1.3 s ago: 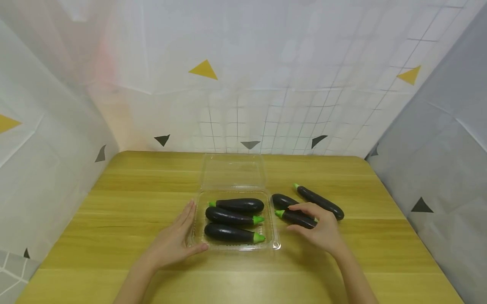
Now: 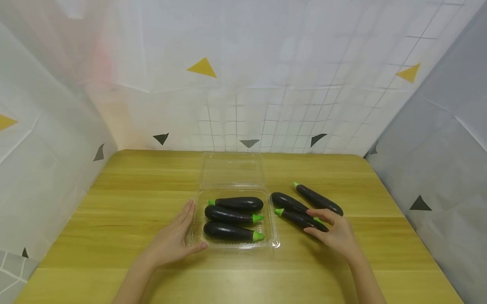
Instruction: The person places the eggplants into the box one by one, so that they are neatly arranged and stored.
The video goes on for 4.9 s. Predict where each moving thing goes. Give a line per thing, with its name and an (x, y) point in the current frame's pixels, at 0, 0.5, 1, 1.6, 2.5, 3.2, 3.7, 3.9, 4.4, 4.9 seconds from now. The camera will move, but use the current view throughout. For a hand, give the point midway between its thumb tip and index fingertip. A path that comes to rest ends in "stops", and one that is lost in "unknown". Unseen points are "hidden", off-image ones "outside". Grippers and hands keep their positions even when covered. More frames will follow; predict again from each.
dark purple eggplant with green stem: (304, 221) (304, 221) (304, 222) (303, 222) (305, 219) (308, 213) (304, 211) (301, 210) (292, 208) (279, 208)
right hand: (311, 221) (315, 225) (317, 228) (317, 229) (320, 227) (324, 222) (320, 218) (316, 217) (307, 215) (294, 214)

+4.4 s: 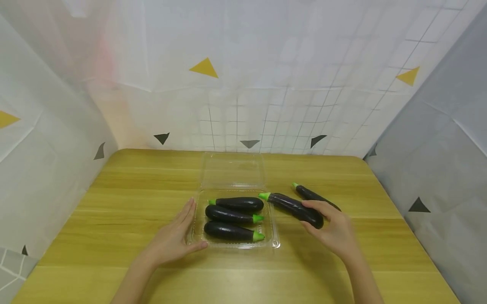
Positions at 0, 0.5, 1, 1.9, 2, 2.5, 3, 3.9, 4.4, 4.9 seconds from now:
dark purple eggplant with green stem: (293, 208) (280, 208) (273, 210) (257, 214) (252, 216) (239, 225) (234, 234) stops
right hand: (308, 215) (294, 214) (288, 216) (272, 220) (268, 221) (254, 227) (249, 228) (275, 217) (293, 215) (305, 215)

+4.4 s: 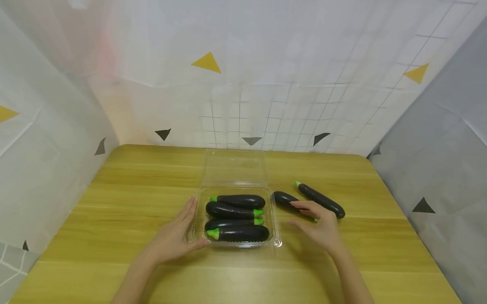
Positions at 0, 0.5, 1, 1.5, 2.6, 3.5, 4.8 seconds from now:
dark purple eggplant with green stem: (293, 203) (293, 203) (293, 203) (293, 203) (297, 206) (306, 197) (282, 202)
right hand: (297, 215) (308, 214) (313, 212) (309, 209) (309, 213) (320, 207) (299, 209)

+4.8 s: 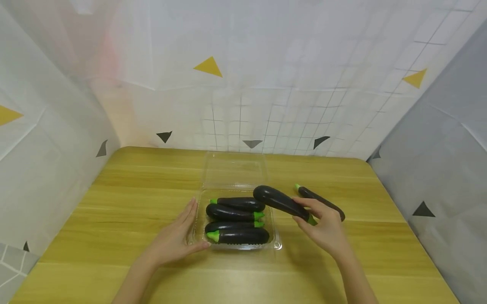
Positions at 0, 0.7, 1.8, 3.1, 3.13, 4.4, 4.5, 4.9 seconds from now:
dark purple eggplant with green stem: (283, 203) (259, 208) (237, 215) stops
right hand: (299, 211) (275, 214) (252, 219) (252, 221) (252, 221) (292, 209) (294, 209) (301, 207)

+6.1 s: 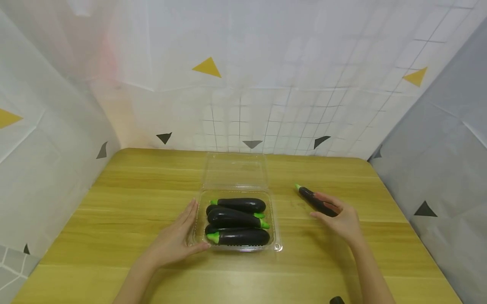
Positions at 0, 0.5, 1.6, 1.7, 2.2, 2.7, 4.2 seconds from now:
dark purple eggplant with green stem: (320, 203) (320, 203) (320, 202) (320, 202) (320, 205) (304, 190) (307, 204)
right hand: (318, 205) (322, 201) (329, 205) (328, 206) (325, 210) (322, 203) (312, 206)

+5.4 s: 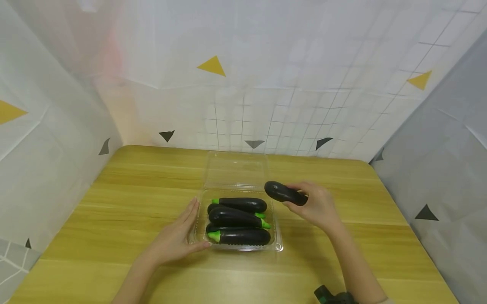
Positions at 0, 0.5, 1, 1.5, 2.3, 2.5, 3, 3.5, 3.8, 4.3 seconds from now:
dark purple eggplant with green stem: (287, 194) (268, 195) (254, 195) (242, 197) (234, 198) stops
right hand: (291, 196) (272, 197) (258, 197) (247, 198) (236, 199) (237, 200) (242, 202) (250, 203) (253, 203) (259, 203)

